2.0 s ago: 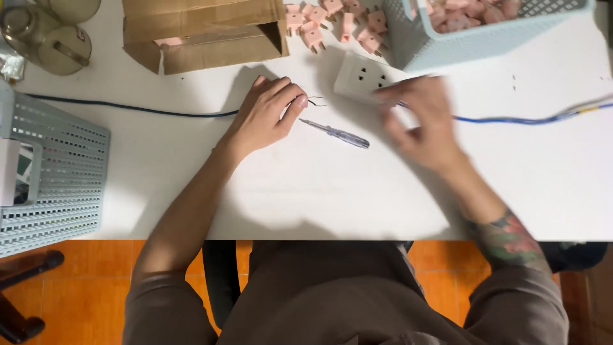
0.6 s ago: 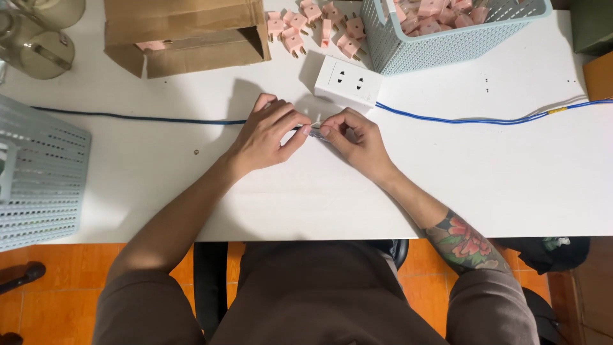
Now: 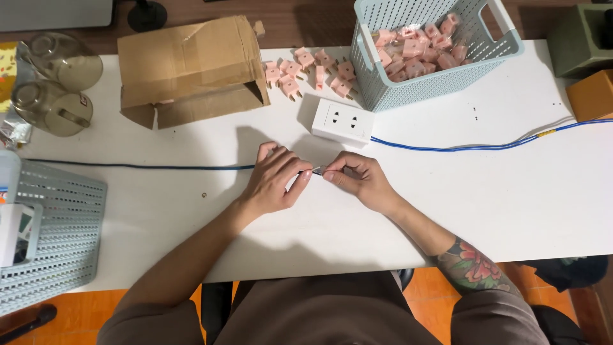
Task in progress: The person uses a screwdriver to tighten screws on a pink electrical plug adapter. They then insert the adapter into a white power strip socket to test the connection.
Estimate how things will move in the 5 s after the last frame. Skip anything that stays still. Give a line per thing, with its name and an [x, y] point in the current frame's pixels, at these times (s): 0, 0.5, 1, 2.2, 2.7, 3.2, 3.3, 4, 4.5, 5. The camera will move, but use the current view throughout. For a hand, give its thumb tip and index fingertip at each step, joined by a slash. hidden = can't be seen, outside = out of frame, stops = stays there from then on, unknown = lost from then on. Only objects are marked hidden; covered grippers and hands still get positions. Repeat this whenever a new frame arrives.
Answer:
clear-handled screwdriver: [319, 172] [319, 172] [319, 172] [331, 165] [358, 148] [359, 146] [357, 146] [345, 141] [357, 155] [368, 151]
dark blue cable: [172, 167] [182, 172] [186, 168] [179, 167] stops
pink plug body: [289, 87] [289, 87] [289, 87] [289, 87] [280, 105] [286, 146] [284, 148] [289, 168] [308, 169] [327, 173]
left hand: [310, 173]/[312, 168] [312, 173]/[312, 170] [309, 165]/[310, 163] [283, 140]/[284, 138] [297, 114]/[299, 101] [305, 134]/[293, 124] [308, 137]/[295, 125] [303, 170]/[309, 138] [312, 164]/[323, 141] [317, 161]/[328, 149]
right hand: [325, 174]/[324, 173] [327, 166]/[325, 165] [333, 158]/[331, 157] [337, 164]/[341, 155] [358, 140]/[364, 132] [362, 135]/[367, 127] [361, 134]/[366, 126] [348, 131]/[349, 112] [355, 142]/[373, 112] [358, 140]/[375, 112]

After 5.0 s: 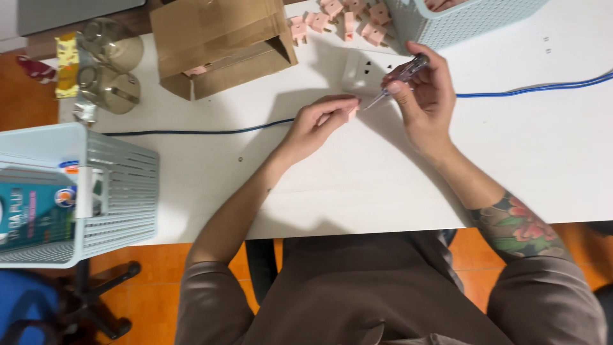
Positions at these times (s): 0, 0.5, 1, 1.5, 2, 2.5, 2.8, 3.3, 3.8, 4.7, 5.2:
clear-handled screwdriver: [397, 79] [395, 85] [388, 84] [373, 98] [362, 106] [362, 110] [358, 118] stops
pink plug body: [351, 111] [344, 103] [346, 118] [348, 123] [349, 126] [354, 131] stops
left hand: [348, 115]/[359, 100] [335, 97]/[345, 86] [354, 126]/[355, 100] [358, 136]/[355, 115] [359, 138]/[351, 120] [361, 140]/[354, 124] [362, 140]/[355, 123] [363, 144]/[352, 135] [360, 142]/[358, 130] [364, 142]/[352, 126] [362, 142]/[353, 126]
right hand: [391, 83]/[411, 47] [383, 89]/[402, 55] [383, 88]/[405, 50] [372, 104]/[383, 67] [361, 113]/[366, 85] [352, 118]/[353, 99] [357, 113]/[349, 105] [356, 118]/[348, 104] [361, 115]/[346, 104] [353, 122]/[346, 105] [360, 113]/[352, 98]

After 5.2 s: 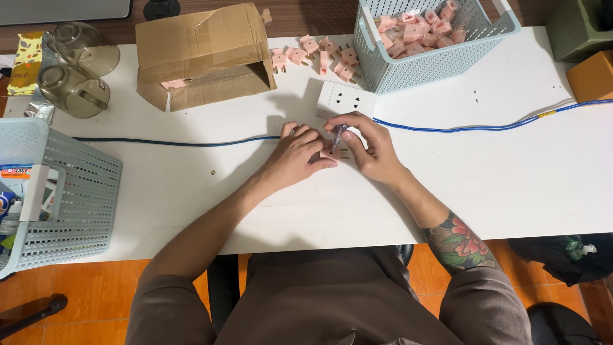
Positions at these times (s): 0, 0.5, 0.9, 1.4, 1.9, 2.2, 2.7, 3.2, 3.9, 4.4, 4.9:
clear-handled screwdriver: [337, 137] [335, 137] [335, 135] [356, 121] [362, 127] [359, 158] [348, 163] [339, 153] [349, 154] [351, 153] [365, 140]
pink plug body: [329, 153] [328, 154] [329, 153] [332, 149] [319, 130] [305, 118] [302, 119] [303, 118] [321, 151] stops
left hand: [335, 165]/[327, 150] [336, 165]/[327, 149] [336, 164]/[327, 151] [335, 157]/[331, 147] [314, 125]/[323, 114] [293, 109]/[301, 101] [292, 109]/[301, 101] [294, 110]/[300, 101] [320, 140]/[324, 131] [325, 168]/[325, 137] [327, 164]/[324, 139]
right hand: [337, 135]/[330, 122] [332, 140]/[326, 122] [328, 143]/[323, 126] [359, 117]/[360, 97] [352, 119]/[356, 109] [346, 159]/[332, 159] [335, 161]/[321, 158] [325, 147]/[315, 140] [325, 161]/[328, 143] [330, 162]/[330, 147] [340, 145]/[346, 129]

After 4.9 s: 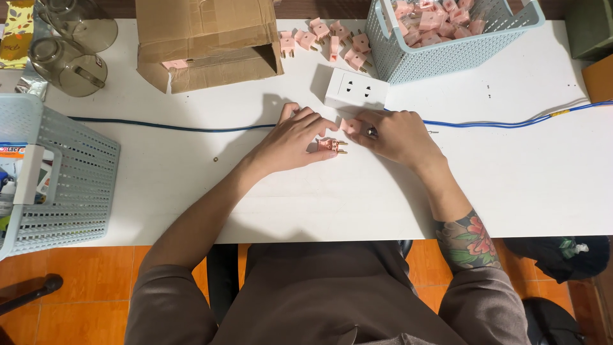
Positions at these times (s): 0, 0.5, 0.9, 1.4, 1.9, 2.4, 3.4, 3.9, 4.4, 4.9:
clear-handled screwdriver: [375, 132] [372, 113] [353, 119] [349, 126] [348, 130] [349, 130] [352, 126] [349, 131] [348, 129] [370, 108]
pink plug body: [328, 146] [330, 145] [331, 146] [329, 146] [331, 147] [339, 152] [334, 146] [329, 147] stops
left hand: [335, 156]/[333, 129] [336, 153]/[331, 143] [337, 153]/[328, 144] [337, 154]/[328, 143] [337, 154]/[328, 146] [343, 152]/[332, 143] [342, 150]/[331, 144] [342, 151]/[327, 145] [340, 150]/[328, 143] [335, 142]/[325, 131]
right hand: [349, 136]/[355, 120] [358, 120]/[351, 100] [353, 122]/[349, 96] [350, 129]/[342, 108] [342, 139]/[341, 123] [342, 136]/[345, 119] [352, 128]/[343, 113] [344, 135]/[342, 116] [340, 138]/[340, 116] [366, 113]/[372, 95]

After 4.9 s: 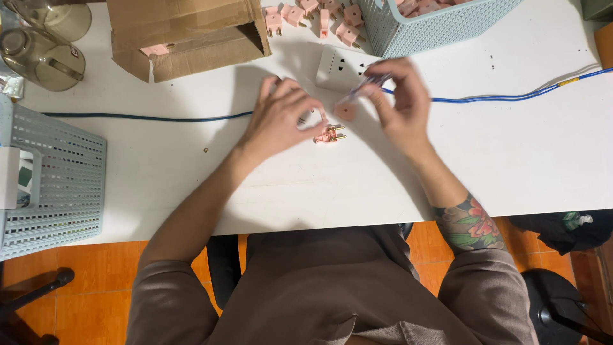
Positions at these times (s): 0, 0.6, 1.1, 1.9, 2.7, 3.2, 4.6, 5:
clear-handled screwdriver: [362, 87] [350, 92] [333, 95] stops
small pink cord clamp: [324, 117] [302, 103] [301, 105] hidden hidden hidden hidden hidden
brass plug pin: [338, 127] [338, 127] [338, 127] hidden [335, 126] [334, 125] [326, 118] [326, 119]
left hand: [328, 125]/[318, 114] [303, 110]/[299, 103] [286, 110]/[278, 114] [309, 110]/[301, 122] [322, 140]/[311, 132] [320, 139]/[309, 130] [317, 118]/[304, 119] [315, 118]/[303, 118]
right hand: [358, 93]/[365, 72] [362, 98]/[351, 91] [358, 101]/[354, 102] [326, 117]/[330, 114] [339, 130]/[340, 125] [337, 129]/[339, 126] [328, 121]/[327, 117] [323, 123]/[322, 117]

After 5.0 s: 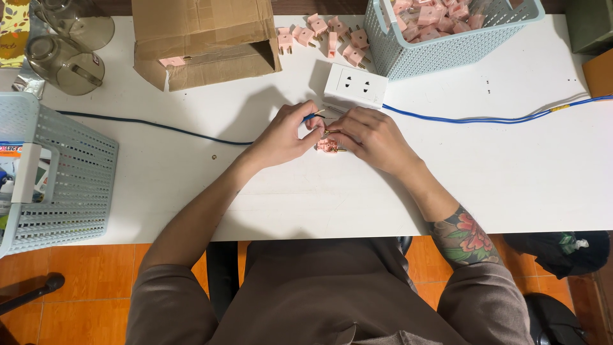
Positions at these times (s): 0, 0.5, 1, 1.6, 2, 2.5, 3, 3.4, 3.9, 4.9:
brass plug pin: [331, 132] [341, 121] [343, 117] [339, 122] [336, 124] [336, 128] [338, 133] [338, 134] [337, 135] [335, 138]
left hand: [321, 131]/[310, 130] [322, 120]/[313, 130] [323, 120]/[312, 133] [324, 124]/[315, 135] [326, 125]/[318, 136] [333, 144]/[329, 129] [326, 153]/[332, 128] [327, 153]/[330, 135] [323, 149]/[329, 133] [322, 150]/[324, 144]
right hand: [329, 136]/[328, 130] [336, 124]/[338, 119] [341, 119]/[344, 114] [337, 125]/[341, 119] [335, 127]/[337, 121] [337, 134]/[337, 126] [337, 136]/[337, 128] [337, 136]/[338, 130] [339, 137]/[338, 132] [335, 140]/[334, 138]

